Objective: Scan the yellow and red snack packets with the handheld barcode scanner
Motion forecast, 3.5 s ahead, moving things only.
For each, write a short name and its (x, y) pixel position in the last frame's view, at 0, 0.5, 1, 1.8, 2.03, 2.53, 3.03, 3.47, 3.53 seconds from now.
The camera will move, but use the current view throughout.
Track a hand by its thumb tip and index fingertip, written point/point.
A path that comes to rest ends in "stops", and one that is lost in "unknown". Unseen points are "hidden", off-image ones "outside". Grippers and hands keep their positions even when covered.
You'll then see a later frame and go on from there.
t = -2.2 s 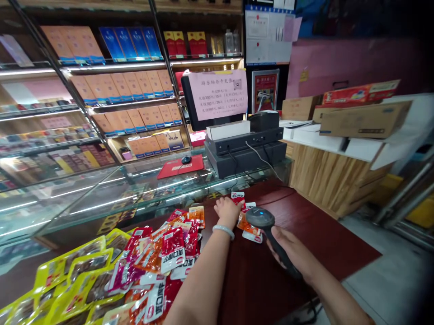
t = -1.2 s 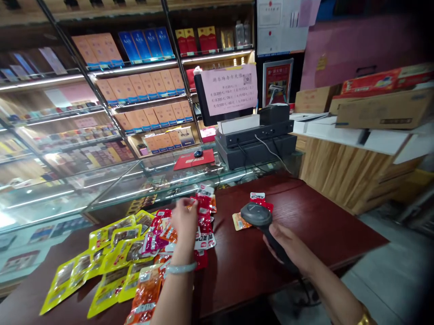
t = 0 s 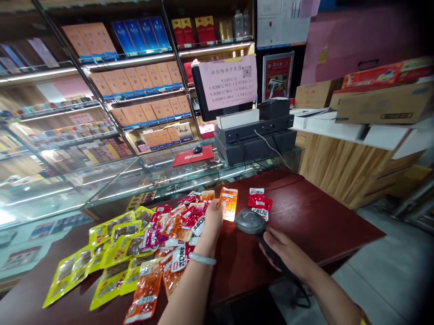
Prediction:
handheld barcode scanner: (260, 234) (273, 232) (296, 229) (285, 229) (285, 229) (282, 229) (266, 225) (255, 223) (257, 224)
orange snack packet: (229, 203) (185, 210) stops
red snack packet: (256, 197) (256, 197) (261, 199) (204, 238) stops
red snack packet: hidden hidden hidden hidden hidden (208, 197) (213, 200) (218, 202) (215, 202)
left hand: (225, 201)/(226, 202) (239, 198)/(234, 197) (253, 197)/(249, 199) (194, 196)/(175, 191) (229, 200)/(222, 193) (204, 195)/(199, 194) unknown
right hand: (262, 231)/(262, 243) (277, 229)/(273, 240) (298, 224)/(295, 236) (290, 226)/(286, 238) (291, 227)/(288, 240) (286, 227)/(283, 239) (268, 222)/(268, 236) (257, 218)/(258, 231) (259, 220)/(259, 233)

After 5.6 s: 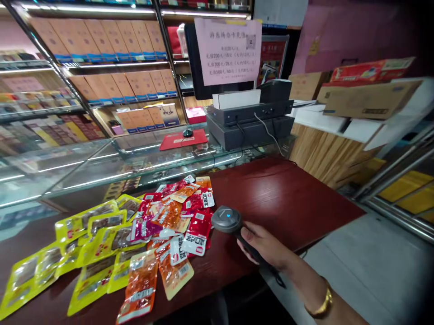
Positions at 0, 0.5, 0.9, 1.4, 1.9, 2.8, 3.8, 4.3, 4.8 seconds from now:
handheld barcode scanner: (237, 230) (248, 241) (257, 244) (268, 258) (274, 251) (271, 242) (280, 233) (274, 236) (266, 229)
red snack packet: (198, 233) (198, 233) (198, 233) (217, 241) (229, 226) (261, 204) stops
red snack packet: hidden (203, 225) (203, 225) (203, 225) (203, 225) (215, 216) (239, 216) (240, 210) hidden
magenta snack packet: hidden hidden hidden hidden hidden (201, 204) (201, 204) (201, 209) (229, 221)
right hand: (239, 228)/(240, 239) (251, 236)/(246, 247) (260, 239)/(255, 253) (273, 255)/(269, 269) (280, 249)/(273, 262) (276, 239)/(267, 245) (287, 228)/(270, 239) (280, 230)/(267, 239) (272, 228)/(266, 240)

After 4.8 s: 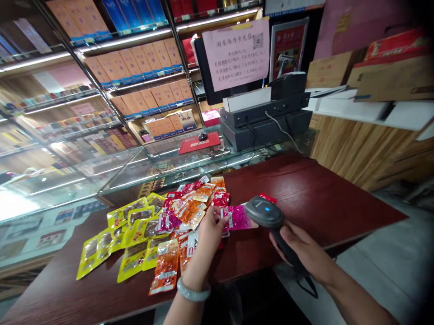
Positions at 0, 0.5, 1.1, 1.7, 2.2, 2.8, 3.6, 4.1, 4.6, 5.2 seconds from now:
handheld barcode scanner: (274, 227) (284, 230) (274, 236) (269, 229) (260, 216) (258, 222) (256, 233) (269, 225) (282, 222) (261, 226)
red snack packet: (221, 198) (221, 198) (221, 198) (230, 204) (227, 203) (249, 190) (277, 174) stops
magenta snack packet: (237, 218) (238, 211) (258, 192) stops
red snack packet: hidden hidden hidden hidden (224, 218) (224, 218) (223, 216) (238, 209) (249, 208) (270, 207)
left hand: (228, 216)/(220, 215) (226, 210)/(219, 212) (228, 216)/(219, 208) (224, 211)/(221, 203) (219, 207)/(222, 209) (221, 193)/(221, 187) (216, 224)/(209, 219) (238, 209)/(232, 201) (276, 215)/(262, 192) (235, 221)/(221, 218)
right hand: (279, 226)/(274, 238) (288, 227)/(281, 240) (278, 234)/(273, 241) (273, 228)/(269, 238) (263, 212)/(262, 226) (260, 217)/(260, 228) (258, 230)/(256, 240) (273, 223)/(266, 228) (286, 219)/(280, 229) (263, 223)/(263, 234)

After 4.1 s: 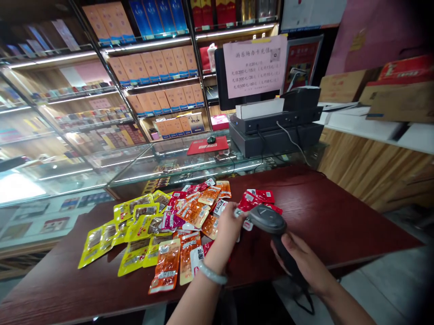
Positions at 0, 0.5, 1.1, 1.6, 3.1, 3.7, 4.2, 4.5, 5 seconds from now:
handheld barcode scanner: (275, 235) (289, 233) (267, 235) (273, 234) (275, 245) (269, 241) (254, 223) (251, 203) (254, 190)
orange snack packet: (210, 195) (210, 195) (210, 195) (210, 195) (210, 195) (210, 194) (216, 187) (217, 180) (223, 180)
red snack packet: (244, 215) (257, 215) (280, 216) (280, 216) hidden hidden hidden hidden hidden
red snack packet: hidden (232, 224) (236, 221) (248, 213) (259, 213) (259, 213) (259, 213) hidden hidden
left hand: (243, 215)/(237, 207) (281, 225)/(267, 201) (239, 227)/(225, 222) (250, 223)/(242, 208) (240, 220)/(232, 201) (221, 206)/(216, 201) (212, 192)/(209, 191) (213, 182)/(216, 183) (217, 183)/(220, 183)
right hand: (279, 233)/(272, 237) (293, 231)/(286, 240) (270, 232)/(268, 243) (276, 231)/(269, 240) (277, 242)/(271, 244) (271, 239)/(267, 246) (256, 220)/(256, 233) (255, 199)/(257, 214) (255, 185)/(259, 196)

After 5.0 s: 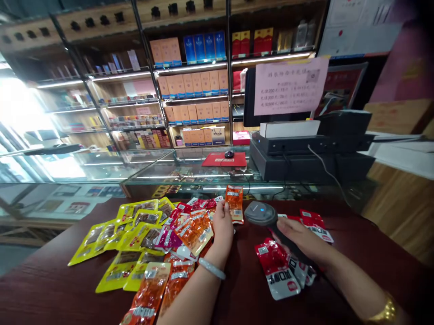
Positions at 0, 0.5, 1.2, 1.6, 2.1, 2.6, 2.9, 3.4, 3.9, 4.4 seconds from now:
handheld barcode scanner: (271, 225) (280, 224) (278, 221) (284, 216) (285, 218) (278, 223) (273, 227) stops
orange snack packet: (235, 203) (244, 212) (260, 228) (260, 228) (260, 228) (260, 228) (260, 228) (260, 228) hidden hidden
orange snack packet: (234, 212) (234, 212) (243, 207) (244, 208) (269, 230) (267, 236) (267, 236) (267, 236) (267, 236) hidden
orange snack packet: (197, 231) (197, 231) (197, 231) (197, 231) (197, 231) (197, 231) (224, 220) (232, 212) (240, 216) (273, 257)
right hand: (274, 219)/(277, 235) (283, 217)/(285, 235) (281, 213)/(283, 232) (288, 210)/(289, 228) (288, 212)/(289, 230) (280, 216)/(284, 235) (275, 221)/(278, 238) stops

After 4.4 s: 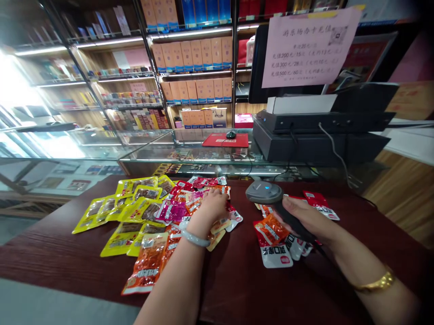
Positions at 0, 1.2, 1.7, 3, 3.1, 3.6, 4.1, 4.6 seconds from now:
red snack packet: (233, 218) (230, 187) hidden hidden hidden hidden hidden hidden
orange snack packet: (221, 225) (221, 225) (230, 230) (256, 218) stops
orange snack packet: hidden hidden (224, 250) (224, 250) (224, 250) (230, 210) (233, 197) (256, 214)
left hand: (232, 217)/(229, 202) (228, 178)/(226, 177) (227, 232)/(233, 217) (245, 219)/(249, 206) (236, 234)/(240, 220) (226, 217)/(219, 208) (228, 202)/(220, 199) (237, 203)/(240, 196)

